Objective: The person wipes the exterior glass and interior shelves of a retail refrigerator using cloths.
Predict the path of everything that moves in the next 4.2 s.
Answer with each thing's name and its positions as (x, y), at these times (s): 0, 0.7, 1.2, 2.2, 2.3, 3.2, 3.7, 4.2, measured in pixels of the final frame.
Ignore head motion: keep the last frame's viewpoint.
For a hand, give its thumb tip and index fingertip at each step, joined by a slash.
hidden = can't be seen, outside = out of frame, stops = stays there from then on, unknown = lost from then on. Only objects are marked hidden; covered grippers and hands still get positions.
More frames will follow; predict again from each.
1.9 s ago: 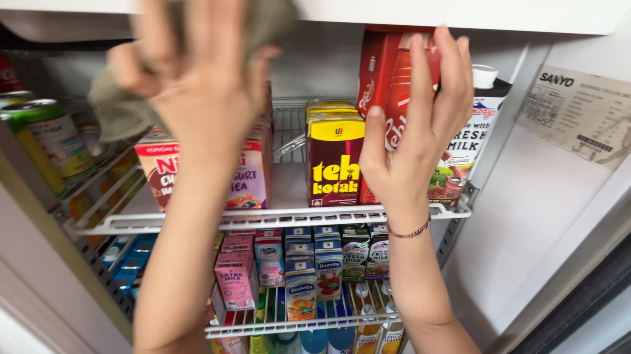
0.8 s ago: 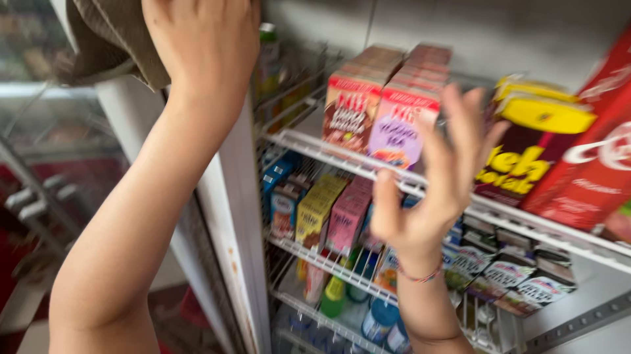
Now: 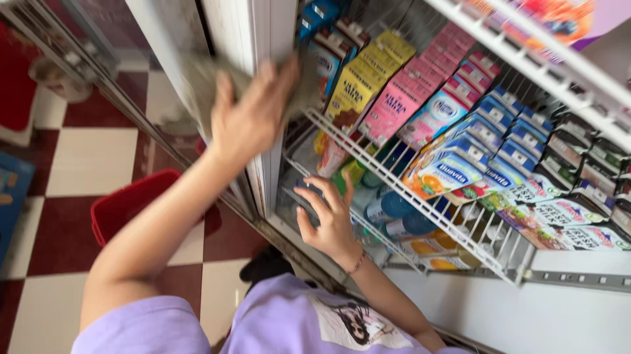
olive green cloth: (237, 88) (248, 166) (265, 171) (374, 196) (375, 210) (439, 269) (558, 281) outside
left hand: (284, 103)/(289, 72) (273, 169)/(279, 151) (276, 178)/(285, 160) (388, 225)/(381, 193) (390, 238)/(396, 211) (437, 282)/(457, 268) outside outside
right hand: (301, 208)/(298, 192) (310, 215)/(308, 201) (316, 213)/(315, 200) (439, 251)/(449, 243) (451, 263)/(462, 255) (502, 319)/(517, 309) outside outside

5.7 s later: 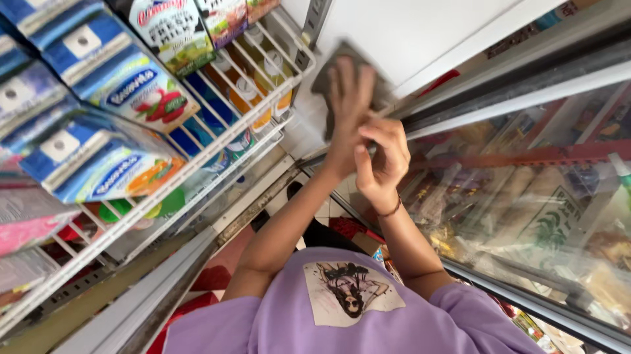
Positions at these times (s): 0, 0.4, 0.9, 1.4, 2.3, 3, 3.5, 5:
olive green cloth: (350, 84) (324, 110) (341, 116) outside hidden hidden hidden (417, 283)
left hand: (369, 114)/(347, 72) (338, 118)/(321, 91) (335, 132)/(341, 114) unknown
right hand: (361, 142)/(363, 129) (376, 162)/(377, 153) (379, 184)/(384, 176) (355, 230)/(397, 181) unknown

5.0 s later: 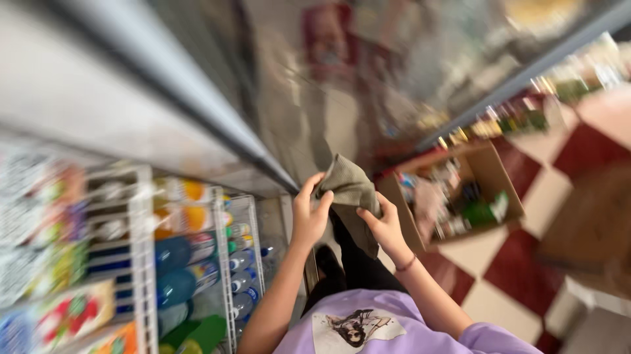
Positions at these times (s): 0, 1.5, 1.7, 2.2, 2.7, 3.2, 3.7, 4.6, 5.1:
olive green cloth: (347, 187) (451, 216) (453, 208) hidden hidden hidden hidden hidden hidden
red and white checkered cloth: (428, 204) (444, 180) (469, 174) (487, 187) (369, 328) outside outside outside outside
left hand: (329, 193)/(327, 176) (441, 198)/(433, 192) (456, 198)/(455, 192) (466, 213)/(444, 186) (413, 352)/(376, 313) outside outside outside outside
right hand: (358, 209)/(358, 197) (457, 226)/(465, 221) (462, 210)/(461, 209) (468, 195)/(456, 185) (373, 285)/(356, 271) outside outside outside outside

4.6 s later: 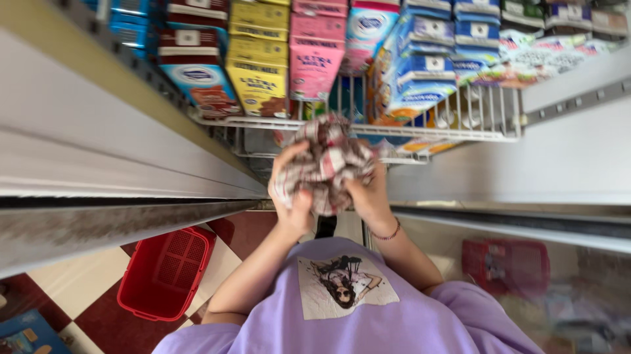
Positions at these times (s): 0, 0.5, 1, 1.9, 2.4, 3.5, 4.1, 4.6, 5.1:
red and white checkered cloth: (325, 165) (382, 168) (450, 174) (582, 120) outside hidden hidden hidden hidden
left hand: (305, 194)/(307, 162) (384, 210)/(404, 182) (444, 224)/(474, 190) (576, 152)/(597, 135) outside unknown
right hand: (346, 175)/(354, 140) (402, 171)/(385, 145) (434, 205)/(436, 184) (564, 198)/(592, 196) (594, 205)/(612, 204) outside unknown

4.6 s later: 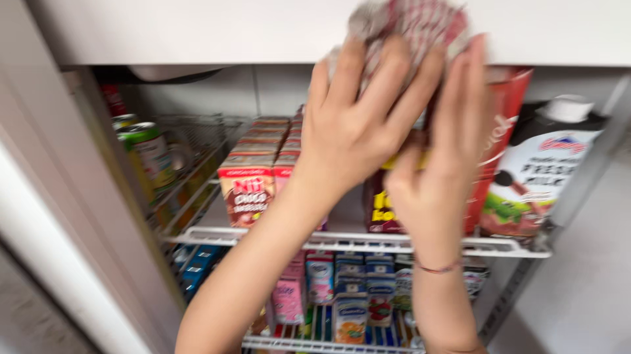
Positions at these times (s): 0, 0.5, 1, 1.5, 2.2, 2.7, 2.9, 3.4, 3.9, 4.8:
red and white checkered cloth: (404, 39) (41, 162) (155, 353) outside outside outside outside outside outside (463, 307)
left hand: (410, 91)/(429, 44) (140, 135)/(139, 138) (185, 352)/(185, 317) outside outside outside outside outside outside (475, 315)/(470, 302)
right hand: (400, 132)/(448, 64) (273, 240)/(265, 184) (255, 331)/(241, 309) outside outside outside outside outside outside outside/(514, 337)

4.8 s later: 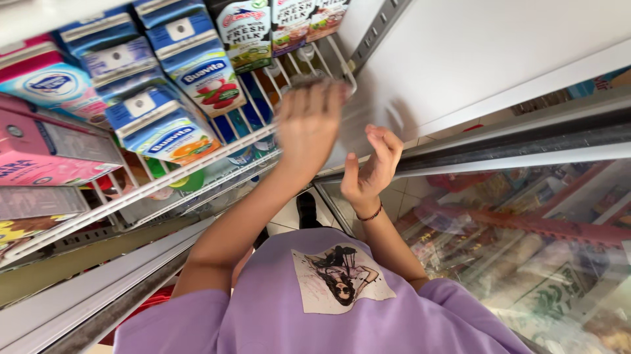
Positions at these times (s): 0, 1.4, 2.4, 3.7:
red and white checkered cloth: (314, 90) (319, 112) (173, 182) hidden
left hand: (329, 100)/(326, 82) (319, 104)/(311, 88) (241, 155)/(167, 111) unknown
right hand: (353, 151)/(370, 132) (339, 131)/(339, 117) (408, 77)/(450, 45) outside

